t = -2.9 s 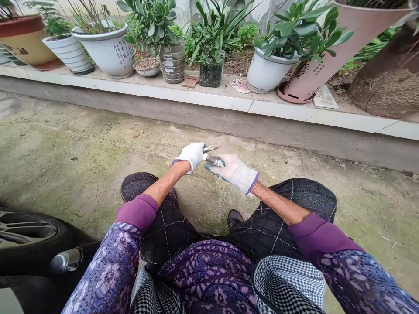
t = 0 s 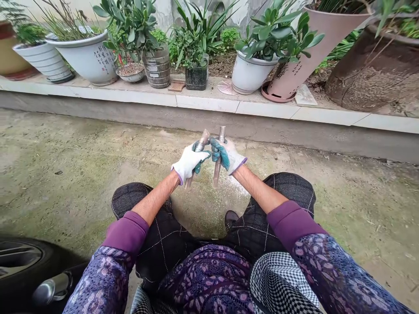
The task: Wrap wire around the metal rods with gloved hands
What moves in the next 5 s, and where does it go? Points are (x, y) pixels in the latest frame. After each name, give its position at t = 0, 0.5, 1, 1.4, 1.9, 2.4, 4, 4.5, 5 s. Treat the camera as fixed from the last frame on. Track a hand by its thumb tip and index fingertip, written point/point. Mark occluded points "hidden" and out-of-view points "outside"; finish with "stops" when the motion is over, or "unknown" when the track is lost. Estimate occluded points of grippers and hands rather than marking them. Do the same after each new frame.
wire-wrapped metal rod: (197, 160) (192, 158) (188, 157) (195, 170) (199, 161) (186, 148) (184, 158) (186, 160) (189, 175)
wire-wrapped metal rod: (219, 155) (207, 160) (205, 169) (227, 149) (224, 162) (217, 166) (219, 161) (201, 174) (217, 154)
right hand: (207, 138)/(214, 143) (195, 163)/(202, 166) (192, 174)/(202, 176) (212, 133)/(221, 140) (207, 147)/(217, 150) (199, 161)/(210, 163) (205, 152)/(211, 155) (193, 181)/(199, 183) (202, 153)/(210, 155)

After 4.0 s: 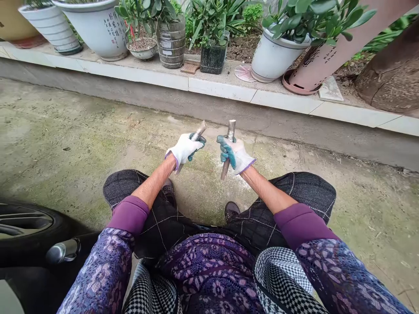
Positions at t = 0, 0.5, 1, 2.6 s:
wire-wrapped metal rod: (192, 144) (193, 147) (195, 163) hidden
wire-wrapped metal rod: (228, 150) (209, 161) (227, 143) (207, 154)
left hand: (205, 148)/(206, 144) (204, 147)/(202, 146) (205, 166)/(205, 165) unknown
right hand: (215, 139)/(220, 143) (200, 168)/(206, 170) (211, 140)/(220, 143) (199, 159)/(203, 159)

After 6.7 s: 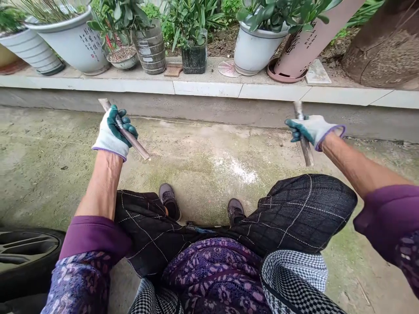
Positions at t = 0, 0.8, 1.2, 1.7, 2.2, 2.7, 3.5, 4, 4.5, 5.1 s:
wire-wrapped metal rod: (124, 130) (178, 123) (200, 120) (211, 119) (209, 110) (209, 121) (206, 119) (208, 124) (219, 169) (215, 131)
wire-wrapped metal rod: (303, 133) (226, 179) stops
left hand: (114, 106)/(122, 114) (174, 102)/(179, 110) (188, 109)/(184, 117) (198, 113)/(196, 112) (200, 115)/(192, 121) (204, 115)/(198, 116) (201, 117)/(201, 113) (197, 133)/(196, 133) (199, 160)/(202, 161) (206, 139)/(207, 139)
right hand: (281, 122)/(293, 124) (191, 142)/(188, 130) (205, 130)/(208, 133) (215, 127)/(212, 135) (220, 122)/(219, 112) (212, 132)/(213, 133) (214, 134)/(213, 125) (214, 136)/(210, 139) (226, 171)/(233, 171) (220, 141)/(220, 139)

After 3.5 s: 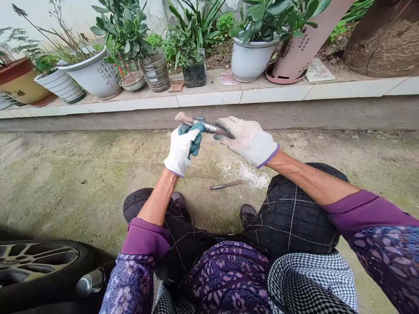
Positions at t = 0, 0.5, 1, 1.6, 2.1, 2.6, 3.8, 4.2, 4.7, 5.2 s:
wire-wrapped metal rod: (208, 126) (210, 131) (226, 173) (218, 137) (222, 157) (224, 153) (223, 148) (219, 138) (225, 165) (223, 147)
left hand: (203, 125)/(203, 121) (201, 140)/(200, 141) (205, 165)/(209, 166) (210, 145)/(211, 145) (211, 155)/(213, 155) (213, 159)/(214, 159) (212, 152)/(211, 153) (209, 148)/(210, 149) (209, 159)/(212, 158) (212, 154)/(212, 154)
right hand: (217, 140)/(216, 131) (216, 142)/(213, 145) (233, 175)/(239, 175) (224, 146)/(224, 144) (230, 166)/(230, 166) (230, 158)/(233, 158) (230, 155)/(232, 155) (224, 148)/(223, 145) (235, 172)/(240, 171) (228, 153)/(229, 152)

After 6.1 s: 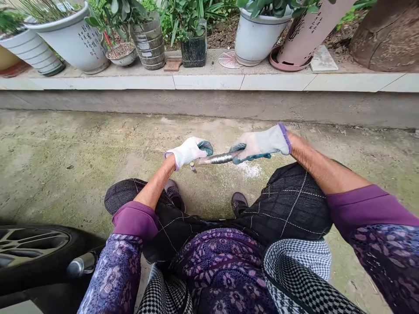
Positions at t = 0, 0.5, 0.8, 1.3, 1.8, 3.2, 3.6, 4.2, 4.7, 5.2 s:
wire-wrapped metal rod: (224, 158) (221, 133) (220, 125) (222, 156) (221, 130) (221, 148) (215, 140) (214, 130) (212, 126) (192, 138)
left hand: (206, 154)/(210, 155) (207, 141)/(207, 140) (207, 137)/(208, 136) (206, 151)/(209, 152) (205, 137)/(204, 136) (204, 148)/(208, 147) (205, 141)/(204, 140) (204, 133)/(203, 132) (190, 122)/(189, 123) (206, 125)/(200, 121)

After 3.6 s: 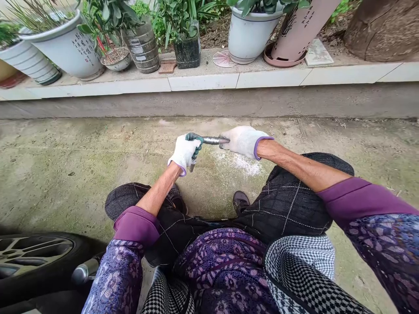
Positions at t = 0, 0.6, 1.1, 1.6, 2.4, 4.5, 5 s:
wire-wrapped metal rod: (213, 140) (210, 131) (208, 127) (189, 140) (167, 141) (205, 167) (190, 148)
wire-wrapped metal rod: (192, 166) (192, 166) (192, 166) (192, 166) (225, 129) (220, 141) (221, 146)
left hand: (202, 142)/(201, 141) (201, 135)/(200, 134) (186, 124)/(185, 125) (202, 126)/(196, 123) (186, 137)/(183, 127) (206, 170)/(205, 166) (206, 146)/(201, 145)
right hand: (222, 147)/(225, 146) (214, 139)/(213, 142) (207, 134)/(209, 137) (204, 143)/(202, 137) (205, 136)/(209, 137) (207, 144)/(214, 142) (203, 130)/(211, 134)

